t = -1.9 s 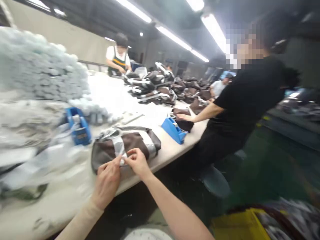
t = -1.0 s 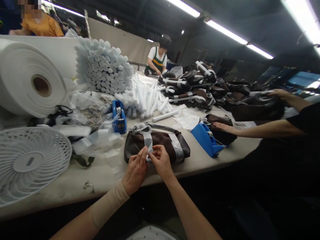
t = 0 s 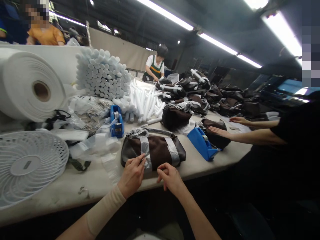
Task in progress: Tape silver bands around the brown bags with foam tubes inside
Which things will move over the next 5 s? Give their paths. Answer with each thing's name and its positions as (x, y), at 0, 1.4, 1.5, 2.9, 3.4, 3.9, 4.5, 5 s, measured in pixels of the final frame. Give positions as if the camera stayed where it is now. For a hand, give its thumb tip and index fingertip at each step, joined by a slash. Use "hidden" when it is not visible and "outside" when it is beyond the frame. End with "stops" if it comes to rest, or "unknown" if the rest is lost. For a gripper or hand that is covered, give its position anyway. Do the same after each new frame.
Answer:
brown bag with silver bands: (154, 151) (160, 149) (162, 153) (162, 152) (164, 149) (164, 149) (164, 149) (163, 151)
white foam tube: hidden hidden hidden hidden hidden (186, 146) (218, 181) (195, 166)
left hand: (143, 166)/(148, 158) (165, 158)/(155, 139) (152, 146)/(146, 133) (130, 152)/(122, 143) (148, 110)/(143, 111) (163, 161)/(160, 157) unknown
right hand: (157, 167)/(156, 166) (162, 147)/(164, 137) (179, 139)/(176, 132) (187, 148)/(183, 145) unknown

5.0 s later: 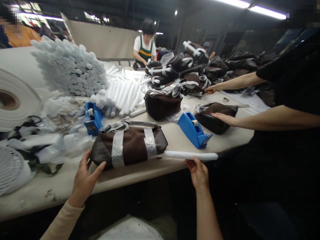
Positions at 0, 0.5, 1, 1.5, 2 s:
white foam tube: (182, 155) (163, 154) (155, 156) (148, 159) hidden
left hand: (104, 161)/(92, 149) (95, 157)/(90, 150) (96, 158)/(88, 151) (98, 158)/(93, 151) (93, 152)/(92, 147)
right hand: (192, 155)/(192, 157) (198, 147)/(200, 147) (176, 147)/(180, 142) (180, 145)/(180, 141) (175, 137)/(172, 135)

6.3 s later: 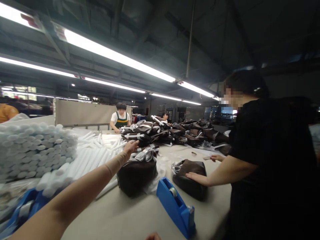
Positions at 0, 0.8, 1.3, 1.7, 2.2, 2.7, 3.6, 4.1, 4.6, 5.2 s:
brown bag: (137, 174) (137, 174) (137, 174) (137, 174) (137, 174) (137, 174) (105, 192) outside outside outside
left hand: (141, 144)/(140, 147) outside outside outside unknown
right hand: (163, 201)/(159, 211) outside/(134, 238) (75, 233)/(83, 235) (88, 224)/(91, 228) (78, 233)/(87, 230) (80, 232)/(85, 234) (135, 180)/(134, 180) (119, 237)/(128, 205) outside/(92, 228) outside

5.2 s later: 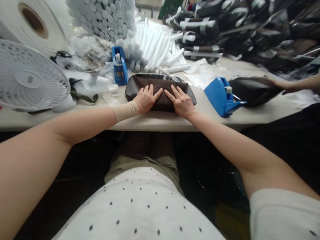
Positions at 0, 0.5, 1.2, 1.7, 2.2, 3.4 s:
brown bag: (160, 93) (159, 100) (167, 86) (164, 74) (159, 78) (164, 73)
left hand: (154, 100)/(162, 90) (151, 102)/(161, 89) (156, 110)/(164, 93) (175, 98)/(175, 85) (176, 99)/(181, 86) (154, 104)/(156, 82)
right hand: (175, 101)/(166, 92) (176, 106)/(175, 88) (177, 110)/(175, 95) (169, 116)/(174, 94) (187, 69)/(190, 71) (170, 105)/(174, 82)

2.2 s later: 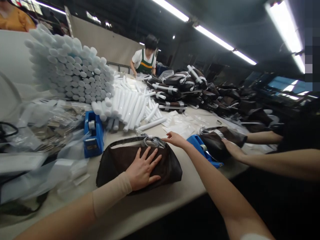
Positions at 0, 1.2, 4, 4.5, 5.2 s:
brown bag: (139, 165) (141, 166) hidden hidden (153, 163)
left hand: (161, 177)/(162, 156) (134, 186)/(135, 154) unknown
right hand: (165, 135)/(167, 135) (154, 184)/(155, 152) unknown

